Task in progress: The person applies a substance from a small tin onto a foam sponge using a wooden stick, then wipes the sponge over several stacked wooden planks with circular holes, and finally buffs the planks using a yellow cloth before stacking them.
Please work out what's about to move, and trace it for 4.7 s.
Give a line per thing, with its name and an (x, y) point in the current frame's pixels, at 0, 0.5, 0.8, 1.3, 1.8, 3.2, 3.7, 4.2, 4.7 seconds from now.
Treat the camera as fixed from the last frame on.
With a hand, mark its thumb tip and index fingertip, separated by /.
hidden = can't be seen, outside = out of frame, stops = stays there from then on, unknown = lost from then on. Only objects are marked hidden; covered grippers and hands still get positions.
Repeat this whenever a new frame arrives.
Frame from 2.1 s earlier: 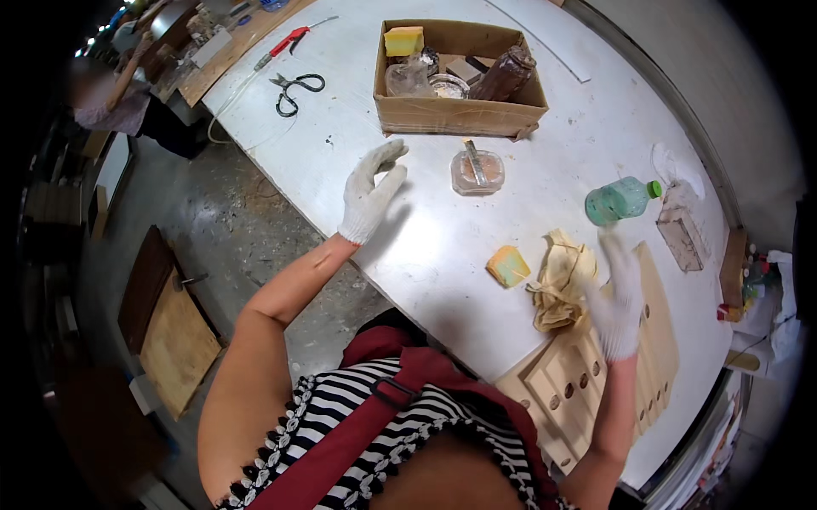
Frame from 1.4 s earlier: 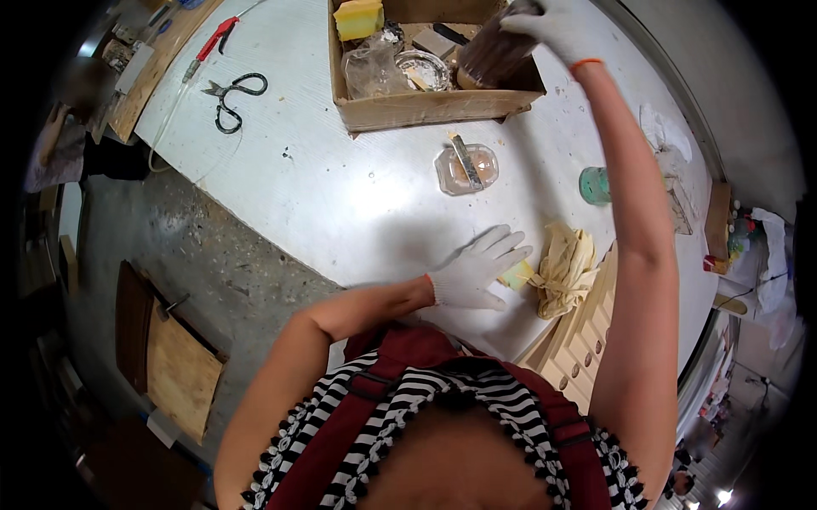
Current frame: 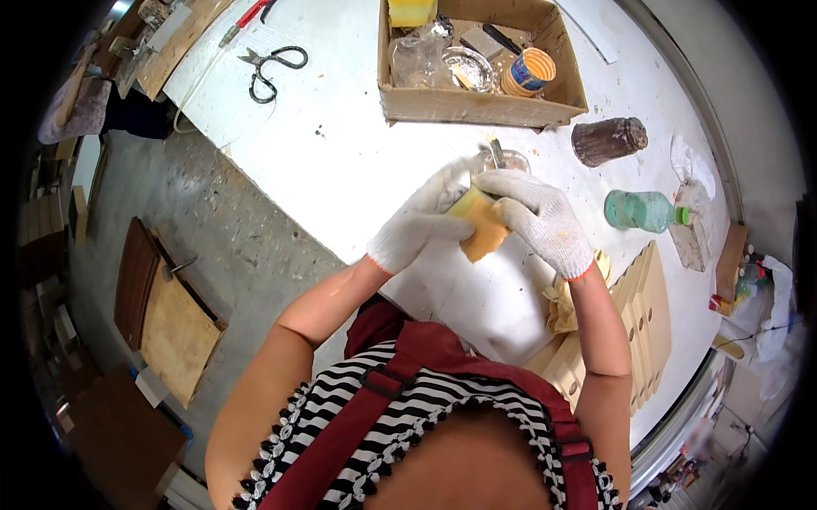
yellow foam sponge: (479, 223) (410, 123) (430, 121) (489, 45) (493, 48) (518, 49) (522, 50) (540, 54) (537, 52)
flat stick with dark handle: (463, 79) (464, 79) (478, 82) (554, 65) (524, 59) (560, 81) (597, 69) (578, 55) (571, 74)
left hand: (460, 214)/(464, 158) (388, 141)/(430, 120) (404, 151)/(425, 110) (484, 77)/(454, 34) (488, 83)/(460, 37) (509, 78)/(486, 37) (509, 73)/(490, 38) (526, 75)/(517, 48) (522, 76)/(516, 47)
right hand: (495, 212)/(488, 183) (477, 91)/(491, 86) (485, 81)/(492, 78) (559, 62)/(558, 62) (533, 71)/(539, 70) (572, 84)/(568, 86) (620, 87)/(613, 85) (598, 74)/(590, 72) (593, 99)/(592, 90)

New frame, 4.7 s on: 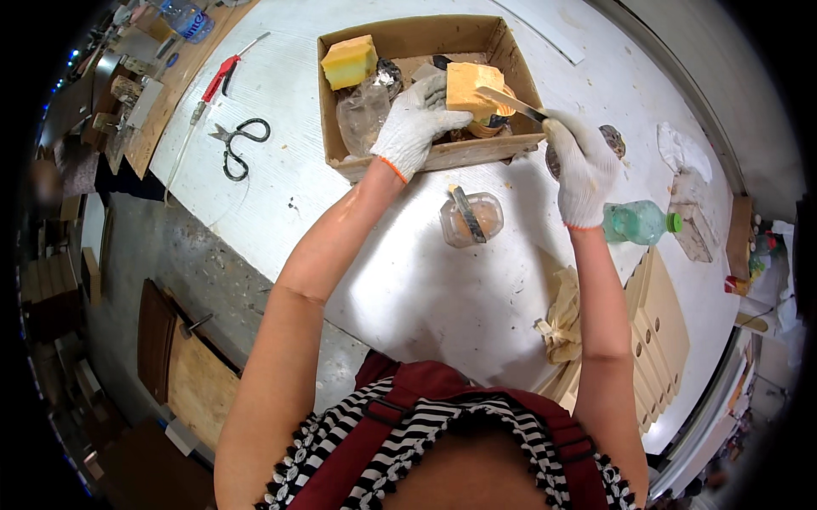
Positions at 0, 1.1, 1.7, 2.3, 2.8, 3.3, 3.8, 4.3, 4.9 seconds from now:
yellow foam sponge: (475, 89) (456, 79) (474, 81) (486, 87) (487, 86) (488, 87) stops
flat stick with dark handle: (517, 105) (498, 100) (549, 78) (521, 72) (520, 98) (512, 101) (533, 77) (519, 84) (533, 89)
left hand: (470, 115)/(463, 81) (462, 108)/(435, 75) (475, 105)/(462, 75) (481, 108)/(476, 76) (481, 112)/(474, 74) (482, 114)/(474, 74) (480, 118)/(474, 78) (478, 117)/(469, 78) (476, 118)/(468, 77)
right hand: (550, 125)/(549, 113) (504, 105)/(509, 107) (577, 88)/(569, 90) (545, 91)/(544, 80) (555, 113)/(550, 105) (545, 110)/(538, 108) (559, 88)/(550, 86) (540, 92)/(537, 90) (555, 100)/(546, 99)

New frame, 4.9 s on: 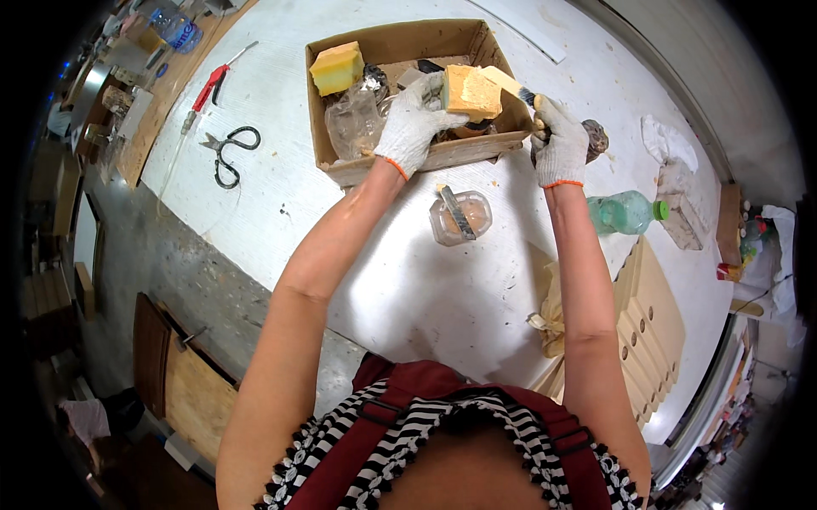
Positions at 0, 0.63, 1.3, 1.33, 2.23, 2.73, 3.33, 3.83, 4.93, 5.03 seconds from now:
yellow foam sponge: (472, 93) (405, 113) (215, 359) (213, 364) (323, 216) (371, 205) (327, 218) (322, 223) (352, 247) (354, 238)
dark brown cut-bottle cover: (590, 140) (590, 140) (590, 140) (590, 140) (590, 140) (590, 140) (590, 140) (583, 136) (463, 70) (473, 75)
flat stick with dark handle: (516, 88) (456, 103) (207, 325) (203, 331) (328, 234) (409, 191) (411, 106) (415, 120) hidden hidden
left hand: (461, 118)/(452, 79) (404, 143)/(381, 96) (231, 378)/(200, 362) (230, 381)/(199, 367) (331, 257)/(309, 210) (374, 237)/(346, 189) (342, 248)/(317, 205) (336, 252)/(313, 206) (344, 269)/(347, 241) (344, 261)/(356, 236)
right hand: (537, 98)/(529, 97) (490, 111)/(481, 106) (219, 313)/(220, 307) (216, 319)/(216, 314) (380, 258)/(361, 255) (448, 176)/(438, 177) (436, 101)/(439, 96) (510, 114)/(524, 92) (455, 96)/(483, 66) (463, 161)/(493, 123)

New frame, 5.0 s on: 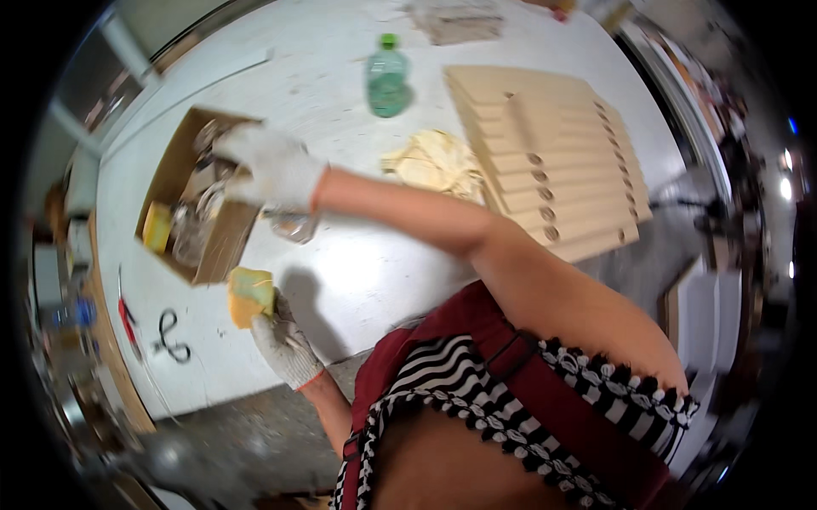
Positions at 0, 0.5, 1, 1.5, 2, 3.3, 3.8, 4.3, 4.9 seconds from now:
yellow foam sponge: (251, 297) (546, 210) (641, 252) (636, 281) (628, 280) (570, 277) (529, 302) (575, 271) (652, 239)
crumpled yellow cloth: (434, 166) (434, 166) (434, 166) (445, 167) (447, 171) (433, 166) (434, 168) (430, 173) (419, 175)
left hand: (256, 315)/(256, 295) (535, 232)/(530, 206) (580, 210)/(565, 178) (467, 180)/(443, 163) (464, 176)/(444, 155) (449, 176)/(438, 157) (449, 178)/(441, 159) (441, 182)/(433, 162) (435, 183)/(426, 165)
right hand: (234, 190)/(229, 152) (552, 249)/(551, 204) (641, 265)/(644, 246) (641, 287)/(639, 279) (634, 285)/(633, 279) (562, 278)/(579, 271) (517, 311)/(541, 291) (568, 278)/(587, 263) (657, 240)/(657, 239)

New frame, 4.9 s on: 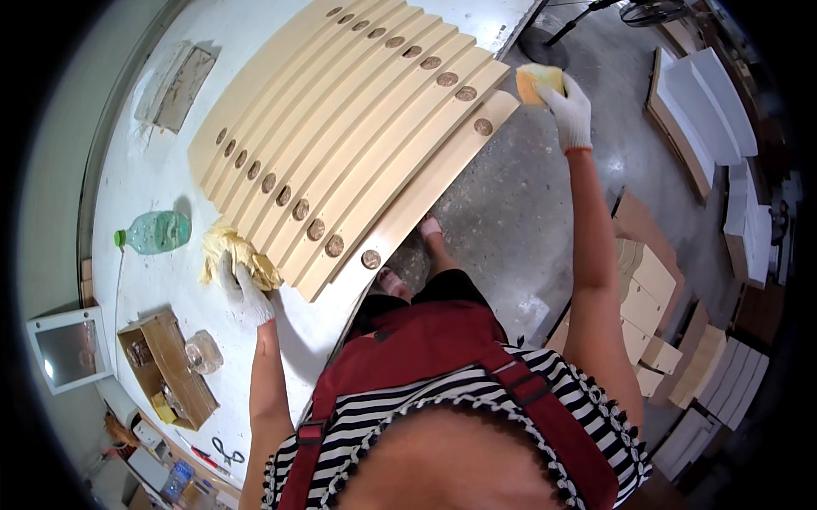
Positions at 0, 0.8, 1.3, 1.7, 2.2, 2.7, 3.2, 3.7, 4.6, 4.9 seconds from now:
yellow foam sponge: (539, 84) (306, 335) (291, 278) (497, 54) (327, 181) (338, 165) (487, 21) (317, 158) (385, 60) outside
right hand: (543, 82)/(550, 77) (317, 340)/(305, 311) (308, 284)/(298, 262) (488, 62)/(500, 53) (333, 189)/(326, 163) (347, 176)/(343, 154) (482, 18)/(494, 12) (312, 174)/(323, 154) (380, 75)/(392, 53) outside

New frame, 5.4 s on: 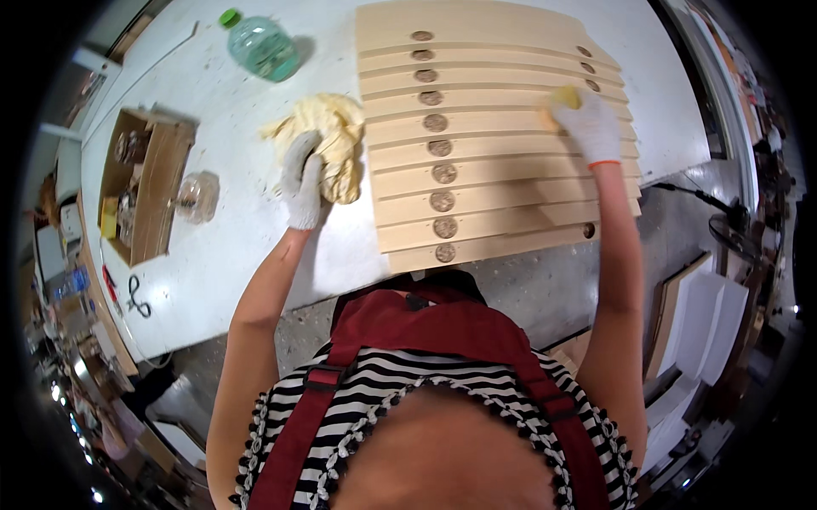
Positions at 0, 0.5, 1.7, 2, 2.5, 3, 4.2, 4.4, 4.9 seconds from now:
yellow foam sponge: (558, 107) (353, 94) (377, 54) (421, 55) (659, 89) (574, 54) (414, 19) (352, 39) (625, 61)
right hand: (555, 102)/(567, 105) (348, 116)/(364, 97) (379, 73)/(391, 55) (429, 68)/(439, 53) (649, 80)/(656, 84) (568, 48)/(580, 51) (405, 33)/(420, 19) (357, 49)/(373, 40) (617, 62)/(626, 60)

